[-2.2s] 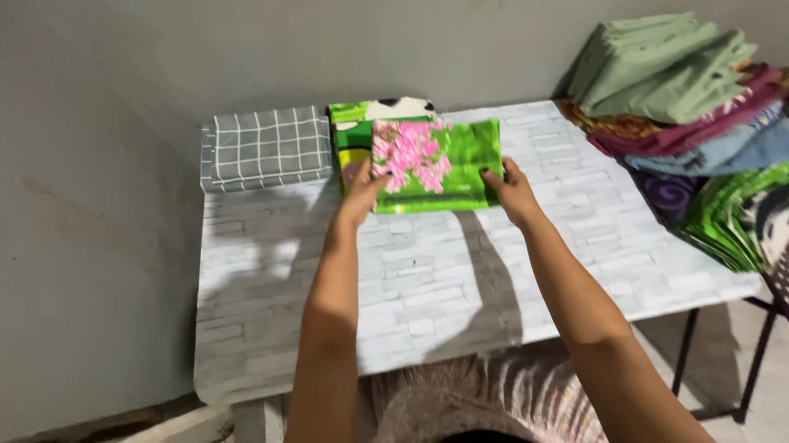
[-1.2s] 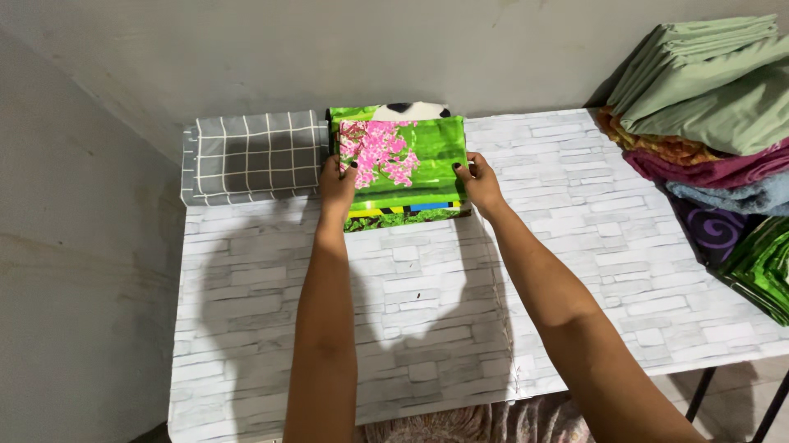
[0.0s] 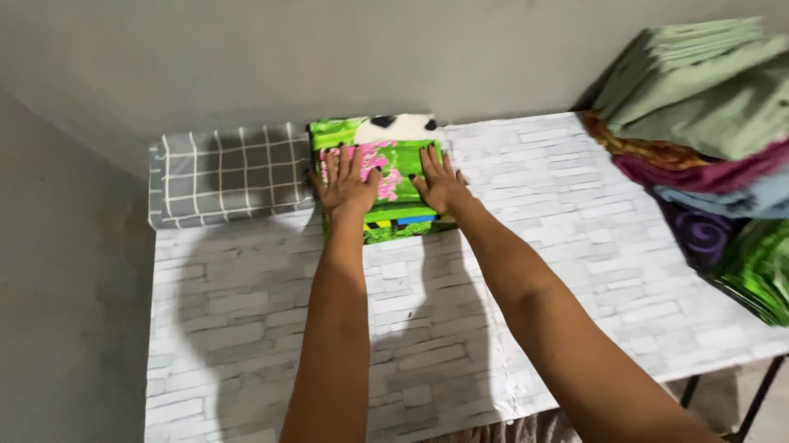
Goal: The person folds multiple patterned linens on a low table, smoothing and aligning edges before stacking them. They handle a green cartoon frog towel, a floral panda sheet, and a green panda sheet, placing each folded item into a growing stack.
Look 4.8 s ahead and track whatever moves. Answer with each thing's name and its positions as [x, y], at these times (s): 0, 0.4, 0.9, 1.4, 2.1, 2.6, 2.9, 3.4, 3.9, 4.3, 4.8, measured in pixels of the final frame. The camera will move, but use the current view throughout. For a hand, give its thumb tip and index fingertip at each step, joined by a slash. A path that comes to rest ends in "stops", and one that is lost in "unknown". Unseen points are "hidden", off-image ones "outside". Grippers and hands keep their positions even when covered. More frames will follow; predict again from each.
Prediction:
long green panda-print pillowcase: outside outside outside outside outside [562, 295] [547, 313] [542, 320] [551, 334] [554, 336] [591, 274]
left hand: [374, 168]/[356, 145] [513, 293]/[504, 259] [660, 350]/[664, 314] [666, 342]/[664, 310] [660, 300]/[643, 266] [494, 316]/[482, 294] [491, 323]/[482, 301] [489, 286]/[473, 267] [521, 329]/[521, 325] [546, 363]/[543, 349] [460, 230]/[448, 207]
right hand: [414, 177]/[425, 147] [543, 286]/[556, 260] [768, 352]/[766, 344] outside outside [633, 358]/[640, 339] [596, 360]/[601, 346] [594, 387]/[591, 372] [592, 385]/[588, 371] [582, 369]/[586, 351] outside

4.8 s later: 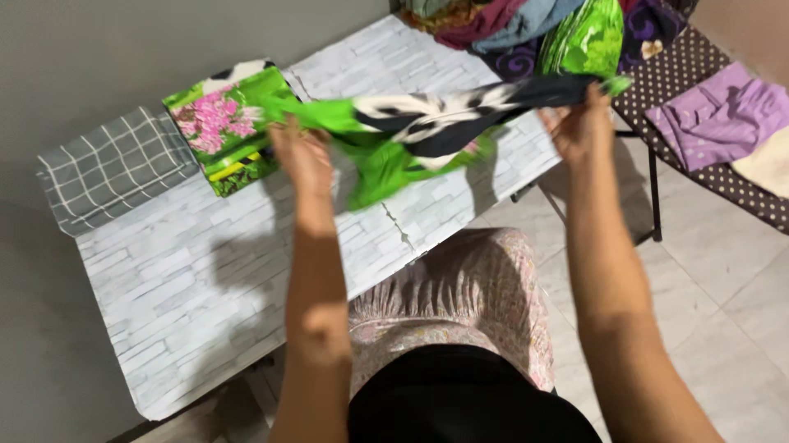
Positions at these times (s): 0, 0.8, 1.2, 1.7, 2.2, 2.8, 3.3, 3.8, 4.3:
long green panda-print pillowcase: [432, 129] [376, 145] [383, 156] [382, 157] [378, 166] [338, 179] [317, 117] [310, 122] [308, 131]
left hand: [290, 114]/[282, 105] [220, 233]/[233, 217] [353, 229]/[351, 225] [363, 221]/[365, 222] [352, 228]/[354, 229] [349, 232]/[346, 232] [316, 91]/[325, 78] [379, 197]/[369, 187] [398, 219]/[394, 211]
right hand: [594, 84]/[573, 79] [531, 154]/[514, 157] [444, 201]/[443, 201] [437, 202]/[433, 203] [448, 203]/[440, 203] [474, 203]/[461, 204] [517, 169]/[517, 165] [430, 247]/[423, 240] [452, 243]/[445, 238]

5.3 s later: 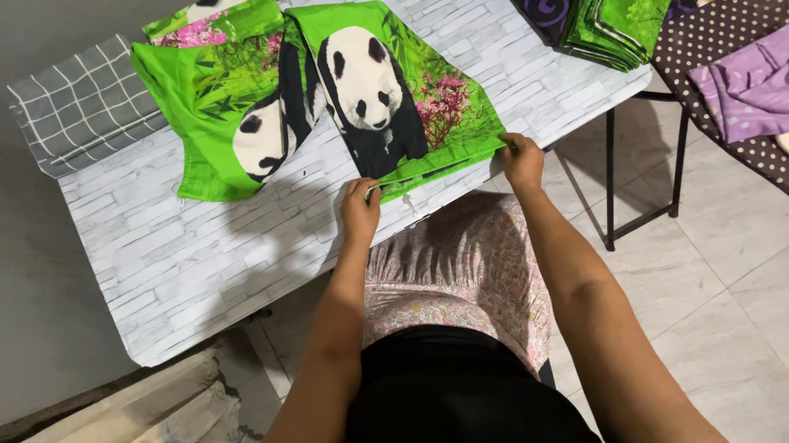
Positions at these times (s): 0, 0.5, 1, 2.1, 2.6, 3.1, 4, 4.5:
left hand: [378, 189]/[376, 182] [385, 202]/[383, 190] [387, 205]/[388, 200] [394, 196]/[395, 193] [399, 208]/[401, 201] [400, 225]/[401, 213] [420, 205]/[426, 195] [432, 204]/[439, 196]
right hand: [505, 147]/[504, 135] [524, 144]/[519, 132] [534, 149]/[530, 142] [424, 206]/[421, 194] [427, 211]/[418, 203] [419, 217]/[412, 203] [445, 210]/[439, 196] [474, 196]/[441, 218]

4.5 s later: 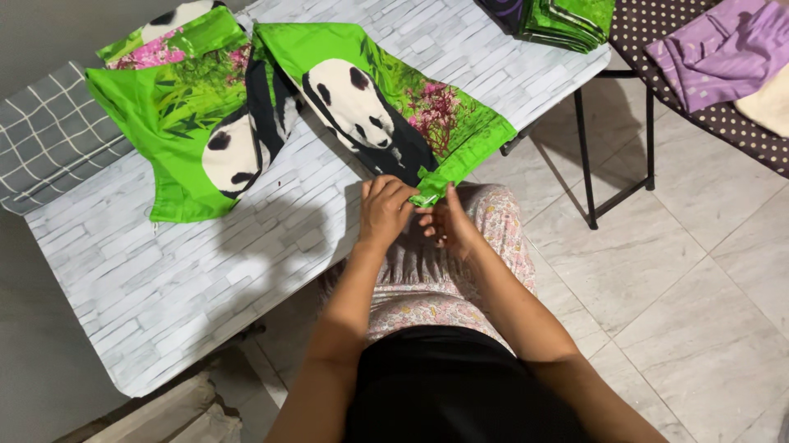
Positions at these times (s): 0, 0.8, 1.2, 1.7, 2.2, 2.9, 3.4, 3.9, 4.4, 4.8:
long green panda-print pillowcase: [286, 89] [340, 115] [398, 123] [345, 152] [342, 151] [414, 84] [400, 112] [410, 139] stops
left hand: [410, 200]/[416, 192] [373, 126]/[367, 123] [305, 134]/[310, 140] [379, 150]/[395, 168] [354, 154]/[360, 148] [222, 61]/[234, 40] [281, 161]/[292, 140] [345, 147]/[338, 137] [400, 167]/[391, 158] [407, 176]/[396, 161]
right hand: [452, 189]/[422, 214] [592, 177]/[587, 168] [703, 153]/[689, 142] [414, 145]/[411, 128] [414, 158]/[407, 144] [558, 15]/outside [494, 161]/[491, 152] [507, 109]/[547, 82] [420, 163]/[424, 144] [421, 169]/[437, 134]

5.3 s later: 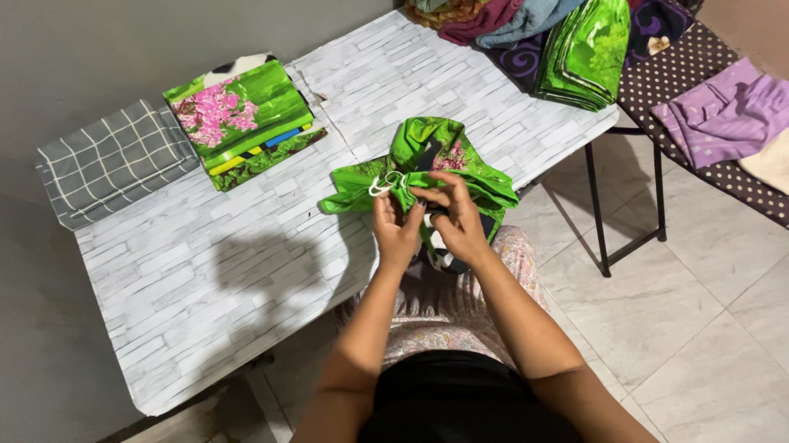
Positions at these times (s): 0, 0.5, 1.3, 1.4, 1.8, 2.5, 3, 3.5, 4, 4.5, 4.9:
long green panda-print pillowcase: [425, 178] [425, 182] [428, 184] [427, 183] [429, 183] [422, 201] [422, 199] [424, 193] [400, 151] [438, 156] [465, 108]
left hand: [419, 204]/[401, 185] [421, 215]/[417, 198] [406, 205]/[403, 193] [420, 213]/[414, 195] [430, 223]/[420, 202] [364, 193]/[355, 177] [354, 195]/[344, 182] [359, 168]/[346, 160] [277, 124]/[240, 112] [257, 113]/[252, 97] [328, 17]/[323, 0]
right hand: [440, 218]/[433, 177] [436, 190]/[434, 181] [438, 207]/[437, 188] [439, 206]/[437, 185] [435, 215]/[431, 195] [483, 200]/[483, 188] [489, 134]/[515, 80] [480, 216]/[504, 204] [576, 164]/[589, 160] [664, 121]/[657, 117] [676, 49]/[676, 38]

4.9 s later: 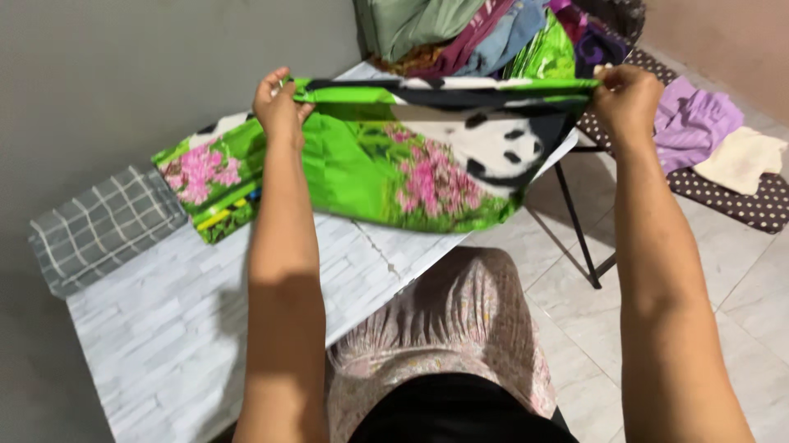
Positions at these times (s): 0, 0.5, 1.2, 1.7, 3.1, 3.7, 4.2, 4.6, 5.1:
long green panda-print pillowcase: [425, 150] [402, 104] [389, 160] [379, 180] [383, 203] [394, 206] [408, 218] stops
left hand: [290, 79]/[284, 66] [272, 106]/[247, 100] [423, 234]/[421, 238] [368, 254]/[359, 256] [346, 294]/[330, 287] [328, 172]/[326, 171] [325, 145]/[325, 133] [318, 149]/[320, 138] [314, 148]/[319, 140]
right hand: [604, 85]/[601, 76] [513, 183]/[514, 185] [448, 247]/[451, 244] [467, 245]/[465, 243] [483, 259]/[482, 250] [446, 141]/[443, 148] [431, 153]/[442, 141] [435, 134]/[436, 128] [431, 126]/[432, 119]

